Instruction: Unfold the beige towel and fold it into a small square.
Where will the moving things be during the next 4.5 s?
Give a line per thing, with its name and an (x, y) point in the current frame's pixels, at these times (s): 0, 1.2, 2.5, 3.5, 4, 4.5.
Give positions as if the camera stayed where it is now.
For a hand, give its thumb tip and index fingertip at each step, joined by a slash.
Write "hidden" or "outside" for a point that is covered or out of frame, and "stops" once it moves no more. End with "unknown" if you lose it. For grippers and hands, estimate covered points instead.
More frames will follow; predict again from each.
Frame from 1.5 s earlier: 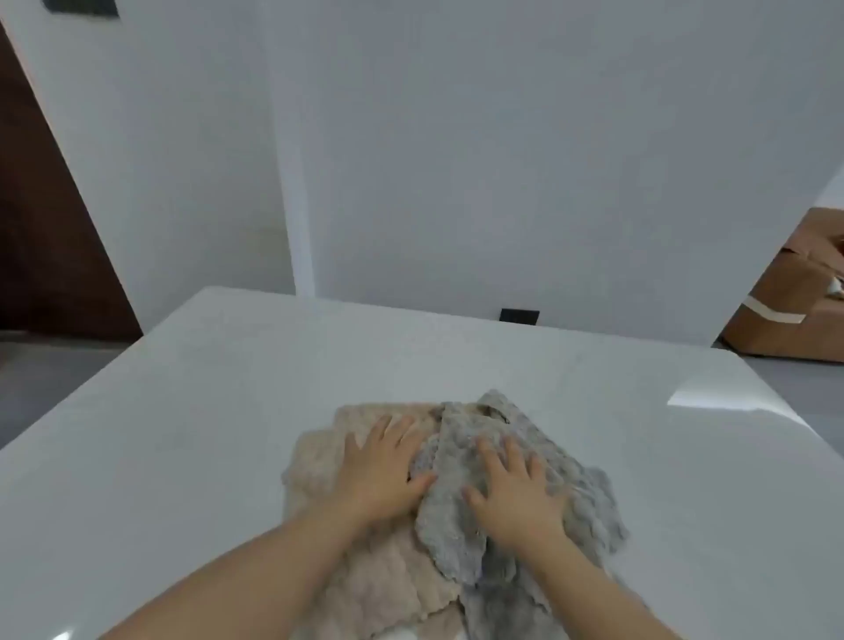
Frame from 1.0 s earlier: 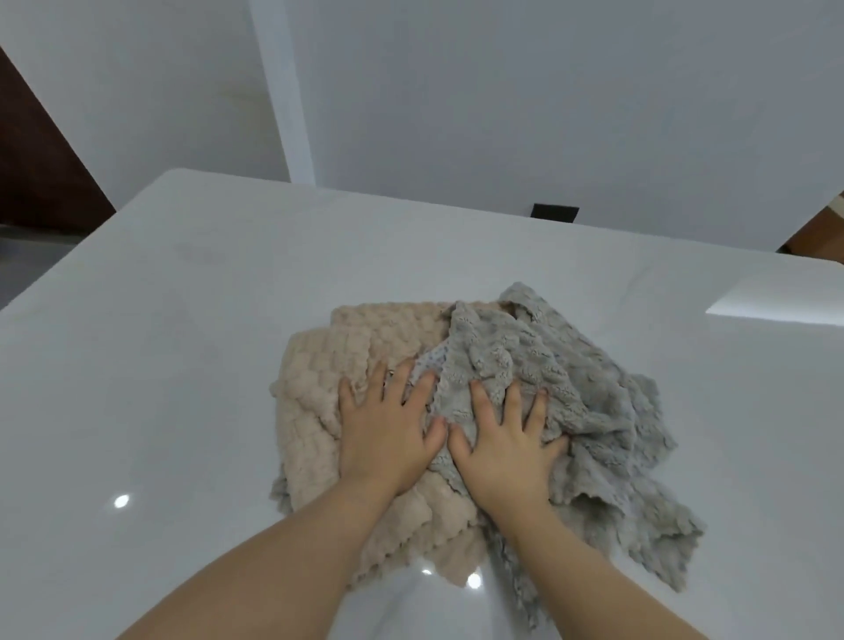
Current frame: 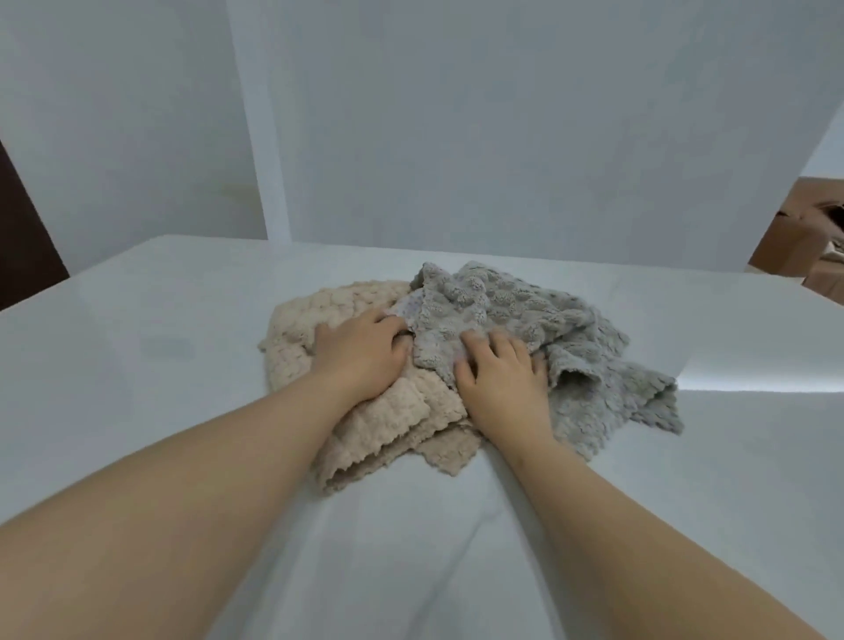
beige textured towel: (350, 389) (300, 376) (116, 496) (121, 486) (130, 454) (121, 435)
left hand: (404, 330)/(406, 319) (160, 394)/(164, 375) outside outside (94, 412)/(76, 371) (87, 386)/(77, 359)
right hand: (459, 352)/(461, 326) (339, 443)/(346, 430) (48, 584)/(148, 585) (155, 436)/(180, 409) (116, 415)/(147, 368) (124, 388)/(154, 353)

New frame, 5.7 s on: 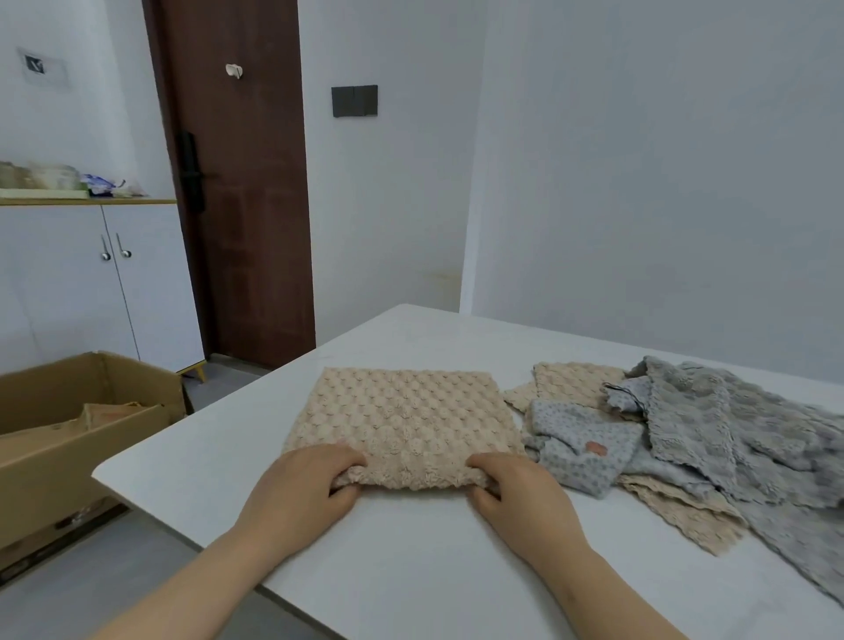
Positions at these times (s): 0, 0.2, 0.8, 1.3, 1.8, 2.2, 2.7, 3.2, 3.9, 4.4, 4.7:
left hand: (363, 475)/(374, 458) (321, 466)/(338, 451) (283, 472)/(295, 464) (292, 392)/(295, 412) (319, 366)/(317, 371) (321, 386)/(314, 392) (324, 389)/(324, 388) (324, 362)/(330, 369) (311, 366)/(317, 374) (306, 364)/(314, 372) (304, 365)/(311, 372)
right hand: (470, 479)/(457, 457) (508, 480)/(478, 448) (515, 483)/(497, 479) (512, 425)/(516, 447) (491, 383)/(499, 399) (485, 394)/(487, 409) (475, 398)/(472, 392) (475, 388)/(474, 381) (470, 375)/(476, 385) (484, 378)/(478, 379) (471, 385)/(478, 381)

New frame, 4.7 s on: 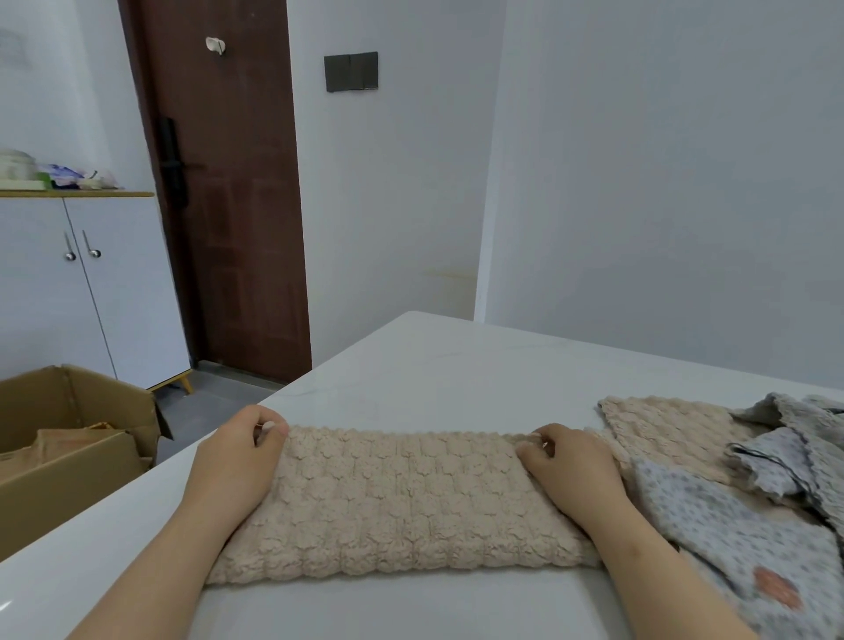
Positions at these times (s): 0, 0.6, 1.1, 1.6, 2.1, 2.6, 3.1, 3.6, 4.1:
beige textured towel: (406, 501) (413, 492) (430, 476) (451, 463) (453, 459) (432, 463) (404, 465) (393, 465) (397, 469)
left hand: (277, 415)/(287, 425) (268, 427)/(298, 438) (439, 435)/(429, 406) (476, 455)/(450, 411) (469, 464)/(443, 415) (366, 391)/(386, 395) (378, 422)/(389, 405) (342, 413)/(342, 385) (365, 440)/(357, 415)
right hand: (522, 438)/(528, 429) (538, 412)/(530, 401) (550, 426)/(548, 374) (577, 426)/(570, 390) (569, 424)/(579, 406) (471, 380)/(480, 360) (430, 413)/(422, 410) (430, 418)/(417, 406) (420, 453)/(409, 427)

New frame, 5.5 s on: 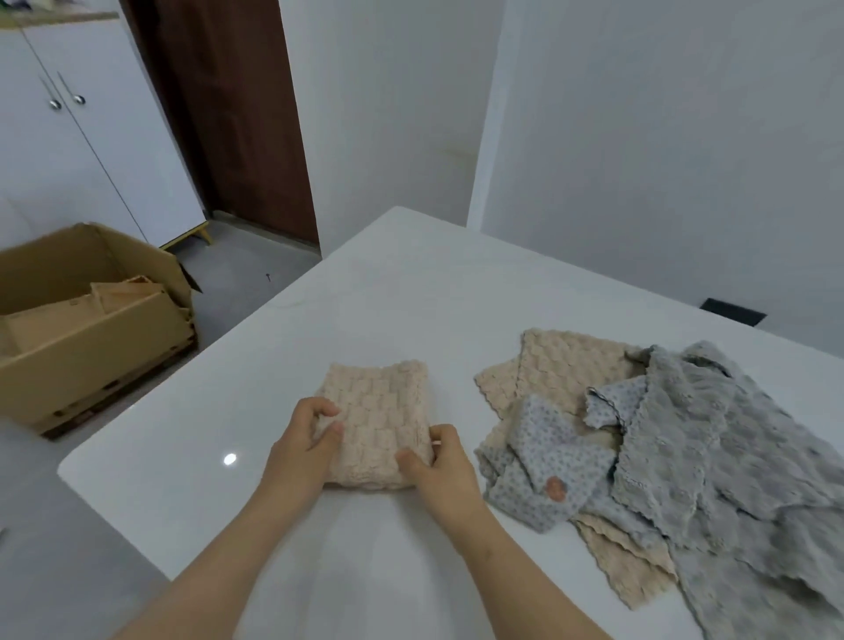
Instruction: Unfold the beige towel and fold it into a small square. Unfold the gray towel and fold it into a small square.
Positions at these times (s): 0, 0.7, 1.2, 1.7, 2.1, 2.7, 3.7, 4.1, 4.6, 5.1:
beige textured towel: (376, 425) (773, 511) outside outside outside outside stops
gray textured towel: (725, 449) (725, 449) (725, 449) (725, 449) (725, 449) (725, 449) (725, 449) (716, 472) (729, 497) (741, 518)
left hand: (336, 416)/(340, 413) (843, 564)/outside outside outside outside outside (686, 540)/(683, 502) (679, 513)/(661, 517) (633, 523)/(639, 518) (664, 533)/(655, 528)
right hand: (398, 444)/(412, 432) outside outside outside outside outside (750, 548)/(753, 507) (775, 555)/(768, 537) (777, 625)/(764, 611) (776, 620)/(744, 589)

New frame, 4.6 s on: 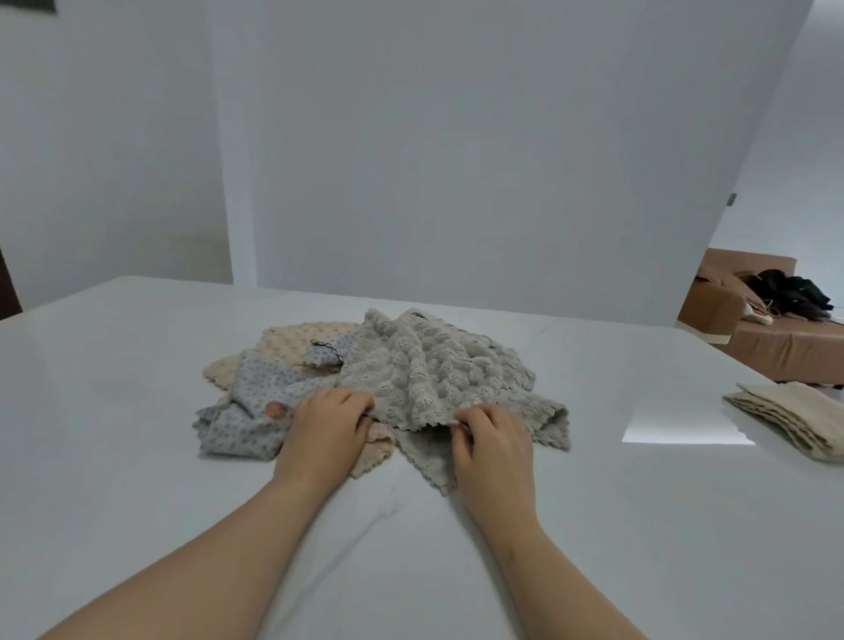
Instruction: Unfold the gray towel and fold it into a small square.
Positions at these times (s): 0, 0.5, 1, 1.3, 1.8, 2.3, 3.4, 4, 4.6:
gray textured towel: (422, 372) (422, 373) (408, 394) (407, 433) (386, 520) (363, 562) (373, 506) (388, 545) (369, 576)
left hand: (363, 426)/(365, 418) (358, 390)/(362, 401) (334, 445)/(340, 458) (301, 561)/(308, 557) (265, 622)/(278, 609) (242, 508)/(253, 519) (261, 381)/(260, 389) (299, 453)/(300, 467) outside/(285, 638)
right hand: (458, 429)/(452, 428) (451, 421)/(440, 424) (481, 480)/(467, 466) (487, 586)/(483, 580) outside (489, 568)/(491, 587) (491, 404)/(492, 402) (512, 468)/(511, 464) outside

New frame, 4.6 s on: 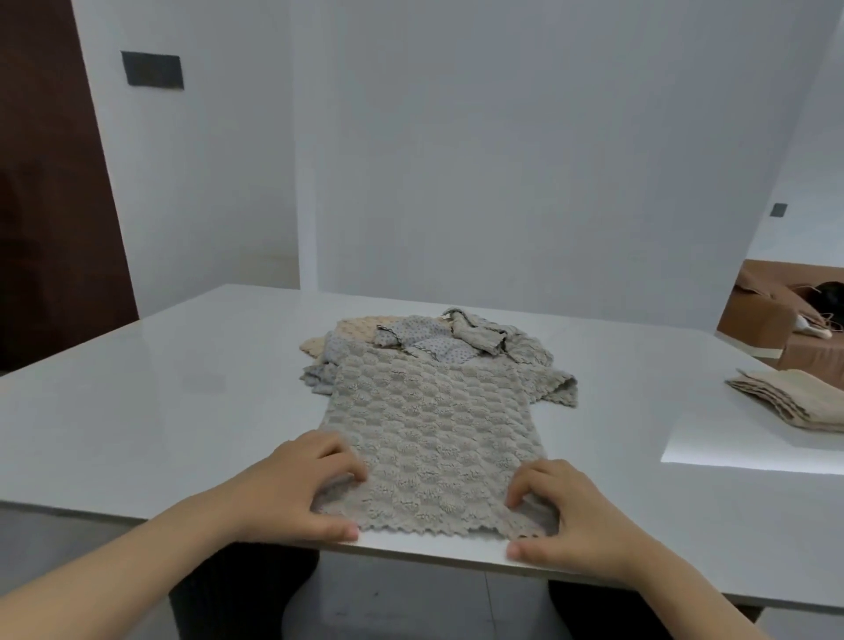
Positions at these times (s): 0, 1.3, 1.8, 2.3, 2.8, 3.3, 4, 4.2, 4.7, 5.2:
gray textured towel: (429, 442) (440, 450) (441, 432) (438, 438) (435, 441) (435, 437) (434, 438) (433, 439) (437, 427) (437, 431)
left hand: (360, 531)/(379, 475) (357, 397)/(349, 406) (363, 369)/(347, 383) (356, 377)/(339, 388) (356, 369)/(349, 389) (361, 372)/(362, 374) (358, 389)/(358, 383) (356, 386)/(355, 384) (348, 374)/(352, 369) (360, 374)/(368, 359)
right hand: (505, 554)/(504, 518) (540, 426)/(545, 441) (522, 386)/(541, 402) (517, 394)/(527, 406) (508, 403)/(519, 409) (505, 409)/(509, 401) (502, 401)/(510, 396) (500, 408)/(501, 401) (507, 388)/(511, 381) (506, 402)/(510, 401)

